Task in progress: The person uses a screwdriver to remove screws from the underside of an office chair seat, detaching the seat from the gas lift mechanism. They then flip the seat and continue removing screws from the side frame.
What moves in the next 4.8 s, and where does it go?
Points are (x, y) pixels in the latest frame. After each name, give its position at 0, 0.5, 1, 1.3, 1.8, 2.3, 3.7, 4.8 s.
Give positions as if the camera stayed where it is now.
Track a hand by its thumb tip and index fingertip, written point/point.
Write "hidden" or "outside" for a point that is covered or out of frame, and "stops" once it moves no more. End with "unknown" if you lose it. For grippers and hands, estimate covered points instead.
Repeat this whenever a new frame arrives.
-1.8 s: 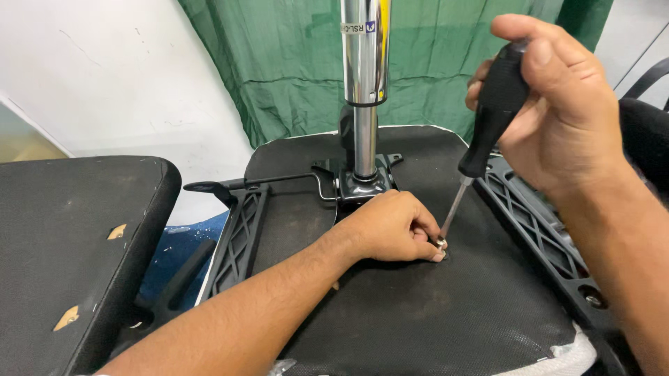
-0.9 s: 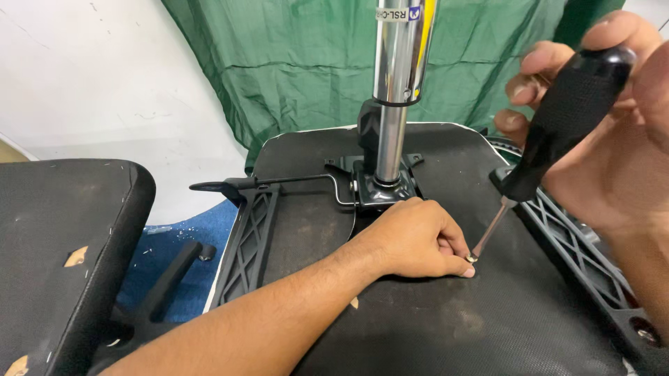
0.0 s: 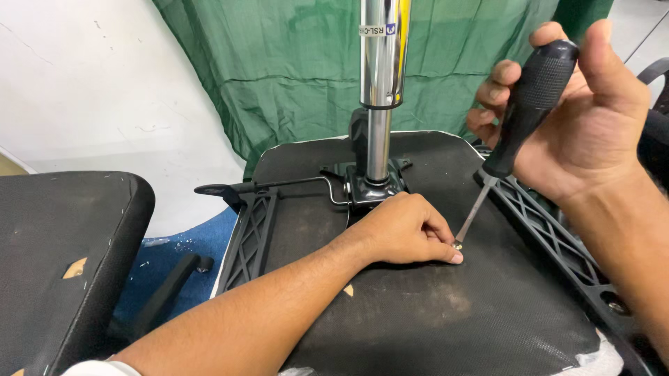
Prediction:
black-handled screwdriver: (510, 146) (505, 148) (480, 160) (471, 158) (522, 121) (528, 148) (525, 171) (510, 180)
metal screw with washer: (458, 247) (453, 251) (453, 242) (453, 240) (454, 249) (459, 273) (451, 276) (451, 256)
left hand: (456, 262)/(445, 250) (465, 253)/(458, 244) (457, 259)/(456, 242) (457, 257)/(457, 239) (460, 265)/(446, 250) (469, 288)/(430, 275) (459, 278)/(454, 256) (453, 272)/(441, 251)
right hand: (606, 48)/(557, 70) (593, 32)/(562, 62) (542, 63)/(524, 76) (528, 74)/(458, 89) (640, 20)/(570, 59) (652, 32)/(581, 75) (640, 52)/(582, 98) (582, 108)/(561, 90)

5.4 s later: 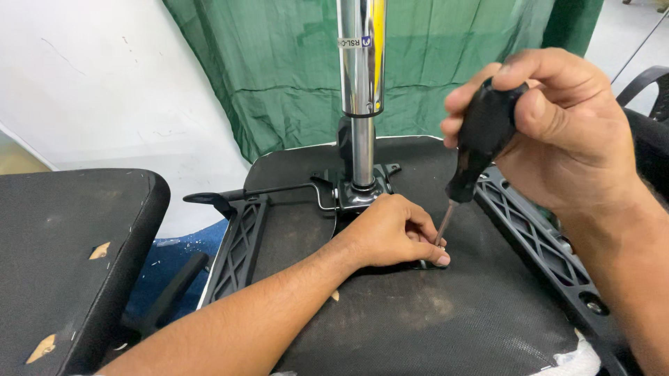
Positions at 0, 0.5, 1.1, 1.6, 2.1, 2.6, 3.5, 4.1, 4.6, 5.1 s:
black-handled screwdriver: (468, 173) (450, 168) (521, 149) (503, 152) (489, 151) (475, 149) (486, 150) (475, 151) (457, 159) (460, 162)
left hand: (439, 259)/(429, 247) (437, 264)/(426, 253) (436, 263)/(439, 242) (435, 258)/(441, 242) (436, 257)/(437, 243) (438, 259)/(440, 242) (436, 255)/(442, 242) (436, 255)/(439, 242) stops
right hand: (519, 110)/(495, 97) (493, 71)/(427, 96) (628, 34)/(572, 109) (595, 30)/(543, 112) (582, 37)/(510, 95) (496, 88)/(487, 47) (463, 88)/(510, 63) (464, 89)/(485, 68) (474, 110)/(462, 54) (511, 93)/(486, 63)

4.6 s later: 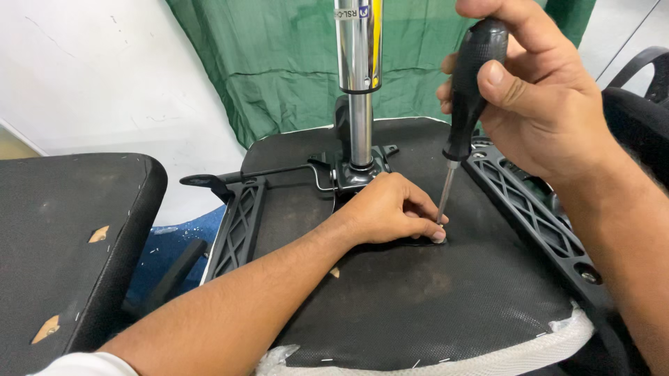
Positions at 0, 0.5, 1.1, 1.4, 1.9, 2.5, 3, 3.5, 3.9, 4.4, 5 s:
black-handled screwdriver: (462, 127) (464, 131) (476, 122) (489, 112) (498, 118) (499, 115) (500, 118) (491, 152) (515, 164) (470, 172) (484, 184)
metal screw with washer: (439, 228) (439, 228) (441, 228) (441, 222) (442, 224) (439, 202) (436, 179) (405, 204) (267, 177) hidden hidden
left hand: (438, 236)/(437, 224) (435, 242)/(437, 223) (441, 239)/(436, 222) (440, 233)/(427, 225) (442, 236)/(439, 213) (452, 234)/(451, 204) (424, 168)/(438, 166) (398, 205)/(401, 183) (261, 197)/(263, 170) outside outside
right hand: (480, 75)/(469, 16) (519, 57)/(493, 26) (490, 59)/(499, 13) (514, 43)/(522, 5) (510, 44)/(516, 11) (517, 39)/(524, 9) (506, 41)/(518, 12) (448, 86)/(453, 46) (435, 95)/(435, 51) (422, 89)/(422, 48) (412, 85)/(410, 46)

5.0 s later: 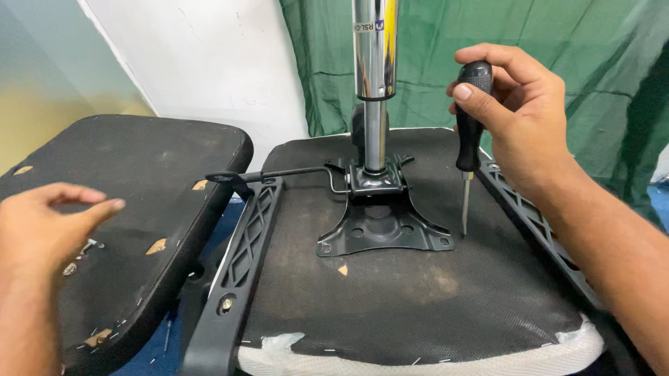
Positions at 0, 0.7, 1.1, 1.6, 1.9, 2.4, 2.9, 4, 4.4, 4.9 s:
black-handled screwdriver: (469, 149) (424, 131) (228, 155) (88, 161) (88, 168) (95, 170) (92, 180) stops
chair base with gas lift and mounting plate: (374, 168) (374, 168) (374, 168) (374, 168) (374, 168) (374, 168) (374, 168) (461, 237) (477, 181) (504, 124)
left hand: (111, 214)/(89, 210) (378, 156)/(384, 184) (194, 188)/(209, 204) (115, 166)/(116, 172) (116, 187)/(93, 191) (115, 184)/(72, 186) (313, 91)/(286, 71) (444, 227)/(431, 161) (415, 213)/(399, 182) (572, 150)/(523, 87)
right hand: (456, 92)/(459, 59) (480, 65)/(501, 43) (539, 41)/(549, 37) (509, 59)/(526, 47) (494, 74)/(513, 57) (483, 81)/(504, 59) (446, 113)/(459, 83) (440, 147)/(447, 153) (490, 72)/(479, 106) (505, 77)/(479, 94)

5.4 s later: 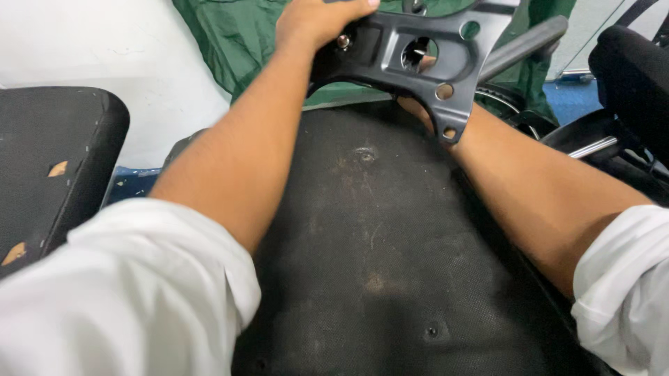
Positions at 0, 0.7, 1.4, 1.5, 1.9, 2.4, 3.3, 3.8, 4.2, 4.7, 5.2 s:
chair base with gas lift and mounting plate: (402, 54) (403, 55) (331, 62) (324, 61) (341, 59) (342, 58) hidden hidden hidden hidden (341, 333)
chair seat with armrests: (350, 251) (350, 251) (350, 251) (350, 251) (350, 251) (350, 251) (350, 251) (350, 251) (343, 275) (351, 241) outside
left hand: (368, 11)/outside (380, 14)/(346, 9) (340, 32)/(312, 28) (339, 34)/(313, 31) (335, 39)/(312, 38) (305, 52)/(290, 58) (310, 52)/(296, 64) (238, 185)/(223, 157) (115, 330)/(58, 260) outside/(77, 347) outside/(40, 29)
right hand: (426, 44)/(397, 53) (501, 21)/(460, 36) (387, 50)/(386, 40) (386, 52)/(385, 32) (391, 45)/(396, 35) (391, 40)/(397, 38) (521, 131)/(542, 89) (563, 301)/(550, 207) (603, 373)/(616, 257) outside/(629, 274) outside

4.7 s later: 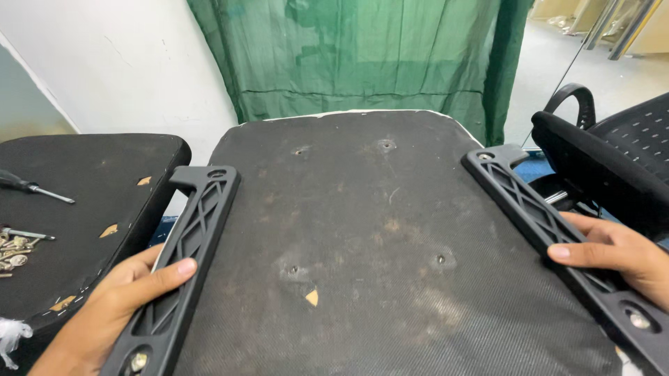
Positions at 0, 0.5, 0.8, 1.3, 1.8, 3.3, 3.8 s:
chair seat with armrests: (361, 232) (368, 35) (356, 110) (348, 196) (354, 210) (348, 194) (346, 201)
left hand: (182, 268)/(189, 267) (216, 69)/(230, 95) (259, 110)/(255, 109) (273, 219)/(261, 209) (277, 226)/(257, 215) (322, 263)/(312, 264) (282, 246)/(266, 247)
right hand: (552, 251)/(532, 236) (543, 48)/(538, 54) (459, 131)/(460, 115) (431, 210)/(439, 182) (439, 213)/(452, 187) (422, 225)/(412, 247) (413, 241)/(420, 285)

